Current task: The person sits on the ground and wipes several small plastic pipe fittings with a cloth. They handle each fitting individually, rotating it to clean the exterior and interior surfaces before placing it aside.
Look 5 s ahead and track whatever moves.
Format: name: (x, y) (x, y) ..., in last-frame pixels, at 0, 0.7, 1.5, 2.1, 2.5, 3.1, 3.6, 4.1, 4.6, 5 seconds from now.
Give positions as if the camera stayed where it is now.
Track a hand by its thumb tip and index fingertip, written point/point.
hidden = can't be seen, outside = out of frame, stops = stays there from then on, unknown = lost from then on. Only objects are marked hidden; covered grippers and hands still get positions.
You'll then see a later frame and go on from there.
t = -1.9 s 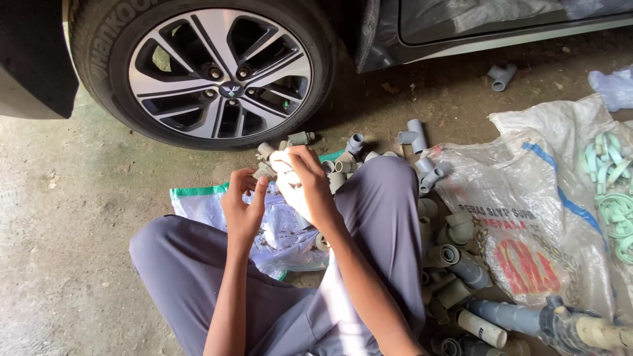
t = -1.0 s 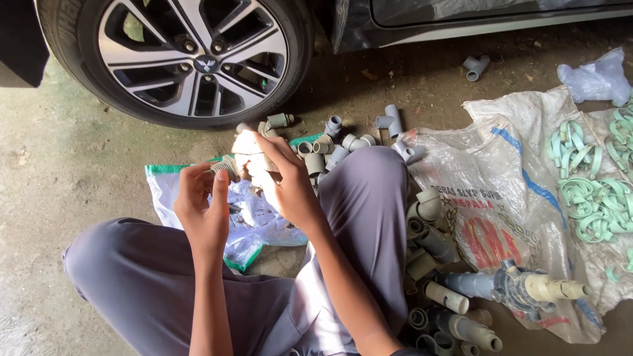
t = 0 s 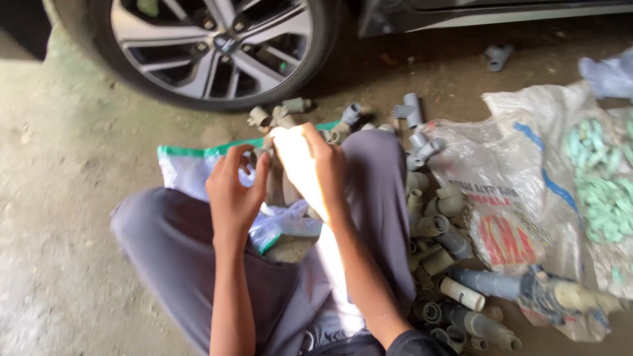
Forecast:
grey threaded pipe adapter: (264, 154) (239, 117) (258, 125) (273, 128) (274, 135) (278, 133) (281, 136) (278, 135) (268, 138) (262, 140)
beige wiping cloth: (287, 158) (258, 113) (271, 148) (285, 146) (287, 136) (289, 136) (293, 137) (290, 134) (282, 155) (278, 169)
left hand: (264, 157)/(251, 151) (235, 120)/(227, 114) (251, 130)/(251, 116) (270, 137)/(265, 119) (267, 140)/(270, 131) (277, 145)/(280, 131) (283, 147)/(282, 127) (275, 142)/(271, 121) (267, 147)/(264, 129) (264, 149)/(256, 131)
right hand: (290, 145)/(291, 128) (264, 120)/(268, 106) (273, 121)/(270, 108) (289, 119)/(281, 115) (283, 126)/(281, 119) (288, 130)/(286, 122) (301, 113)/(290, 111) (297, 114)/(287, 112) (273, 131)/(272, 112) (272, 130)/(275, 119)

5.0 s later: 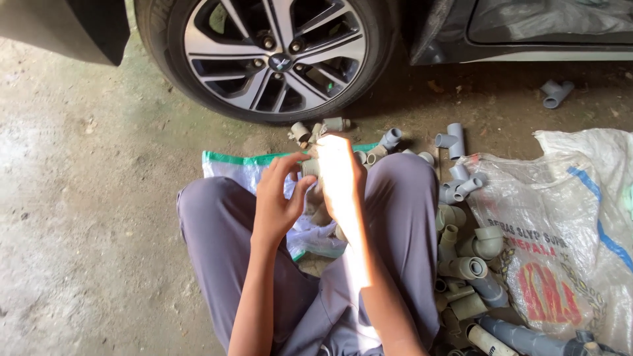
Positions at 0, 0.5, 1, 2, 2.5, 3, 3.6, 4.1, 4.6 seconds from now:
grey threaded pipe adapter: (312, 167) (312, 169) (312, 170) (294, 162) (291, 157) (302, 155) (300, 159) (296, 165) (298, 155)
beige wiping cloth: (319, 193) (323, 189) (323, 190) (316, 174) (319, 173) (318, 187) (335, 163) (332, 170) (331, 170)
left hand: (313, 176)/(307, 158) (310, 177)/(309, 162) (314, 178)/(312, 159) (294, 169)/(293, 150) (292, 164)/(286, 145) (315, 168)/(286, 134) (311, 167)/(287, 143) (320, 173)/(295, 147) (315, 171)/(295, 150)
right hand: (319, 154)/(322, 144) (332, 144)/(325, 140) (331, 139)/(320, 137) (308, 165)/(300, 154) (310, 167)/(302, 156) (310, 166)/(307, 150) (323, 156)/(335, 137) (320, 159)/(327, 150) (321, 157)/(322, 154)

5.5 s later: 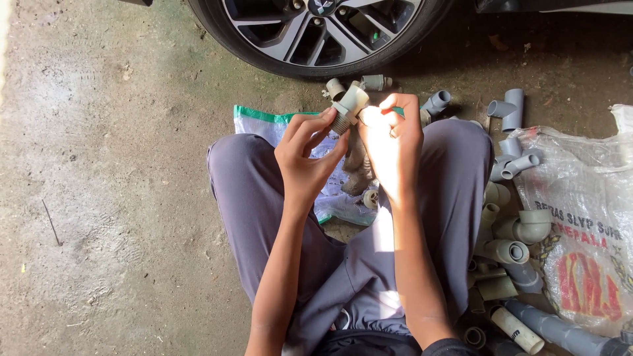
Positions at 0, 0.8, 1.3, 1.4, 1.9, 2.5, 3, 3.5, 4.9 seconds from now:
grey threaded pipe adapter: (348, 107) (351, 114) (348, 114) (346, 113) (340, 117) (329, 113) (329, 114) (345, 143) (339, 123)
beige wiping cloth: (364, 150) (388, 139) (379, 137) (376, 138) (364, 138) (354, 146) (352, 149) (368, 152) (364, 138)
left hand: (350, 132)/(334, 114) (351, 134)/(337, 119) (344, 130)/(332, 115) (340, 128)/(328, 113) (340, 136)/(325, 118) (320, 123)/(314, 114) (323, 127)/(313, 115) (350, 155)/(338, 137) (343, 134)/(329, 101)
right hand: (368, 120)/(382, 109) (400, 112)/(426, 107) (366, 119)/(368, 115) (359, 120)/(359, 115) (358, 121)/(354, 111) (348, 136)/(341, 124) (349, 138)/(339, 124) (362, 130)/(353, 127) (362, 119)/(355, 124)

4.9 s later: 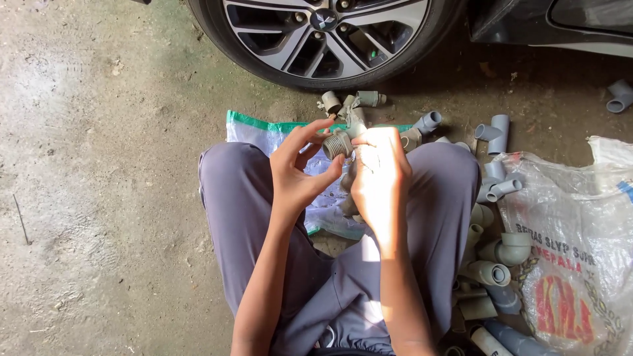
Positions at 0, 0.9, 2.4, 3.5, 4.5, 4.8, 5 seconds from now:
grey threaded pipe adapter: (338, 144) (341, 141) (348, 154) (334, 128) (339, 148) (339, 148) (343, 152)
beige wiping cloth: (363, 161) (361, 158) (382, 151) (353, 163) (373, 167) (373, 173) (375, 172)
left hand: (342, 155)/(330, 122) (344, 150)/(332, 120) (341, 167)/(334, 123) (341, 150)/(322, 103) (360, 170)/(343, 119) (358, 170)/(341, 120) (364, 177)/(349, 124)
right hand: (362, 142)/(354, 147) (372, 140)/(362, 145) (372, 142)/(381, 126) (358, 132)/(364, 119) (358, 147)/(362, 144) (356, 155)/(358, 157) (370, 151)/(370, 156)

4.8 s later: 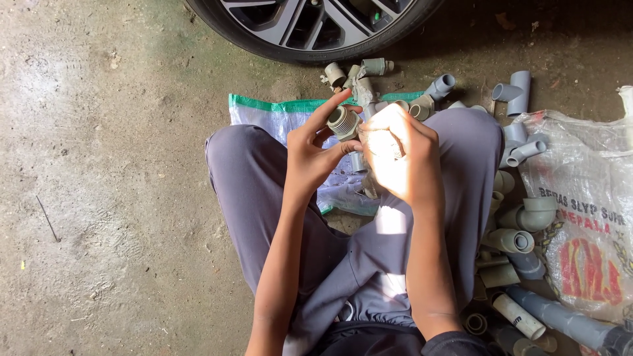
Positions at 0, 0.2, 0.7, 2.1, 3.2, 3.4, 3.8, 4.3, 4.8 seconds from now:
grey threaded pipe adapter: (344, 123) (350, 127) (350, 130) (353, 139) (340, 125) (334, 115) (338, 116) (337, 112) (338, 120)
beige wiping cloth: (383, 146) (385, 145) (386, 141) (382, 133) (381, 129) (394, 120) (386, 134) (379, 134) (381, 130)
left hand: (367, 144)/(345, 91) (373, 151)/(353, 95) (371, 153)/(348, 93) (347, 142)/(356, 90) (359, 133)/(327, 83) (352, 132)/(313, 73) (355, 125)/(337, 86) (349, 125)/(332, 92) (353, 131)/(333, 94)
right hand: (363, 128)/(365, 130) (378, 122)/(379, 128) (387, 115)/(387, 122) (378, 108)/(381, 115) (395, 110)/(399, 111) (414, 96)/(418, 96) (396, 108)/(386, 106) (398, 102)/(375, 102) (372, 114)/(368, 111)

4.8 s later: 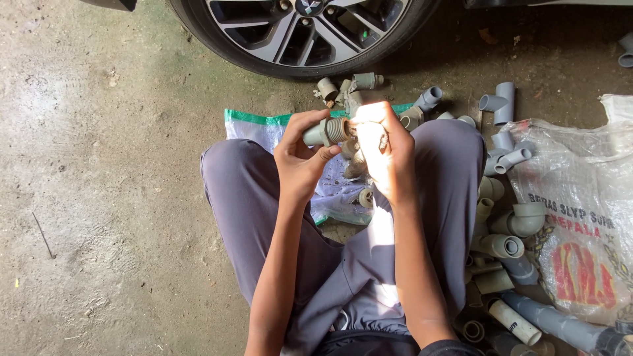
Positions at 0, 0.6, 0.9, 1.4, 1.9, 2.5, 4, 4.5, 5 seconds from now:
grey threaded pipe adapter: (326, 133) (327, 136) (329, 144) (328, 135) (326, 139) (340, 143) (325, 136) (328, 137) (328, 147)
beige wiping cloth: (367, 141) (369, 146) (373, 146) (372, 150) (375, 150) (389, 153) (368, 147) (358, 149) (366, 165)
left hand: (341, 142)/(322, 109) (340, 143)/(328, 117) (343, 156)/(329, 124) (344, 143)/(327, 115) (339, 151)/(320, 120) (352, 158)/(337, 122) (339, 144)/(324, 112) (347, 147)/(334, 116) (344, 152)/(323, 123)
right hand: (357, 126)/(354, 124) (353, 131)/(354, 123) (358, 130)/(361, 124) (351, 128)/(357, 127) (368, 130)/(368, 131) (392, 130)/(386, 130) (355, 138)/(361, 129) (348, 138)/(357, 127) (358, 143)/(361, 130)

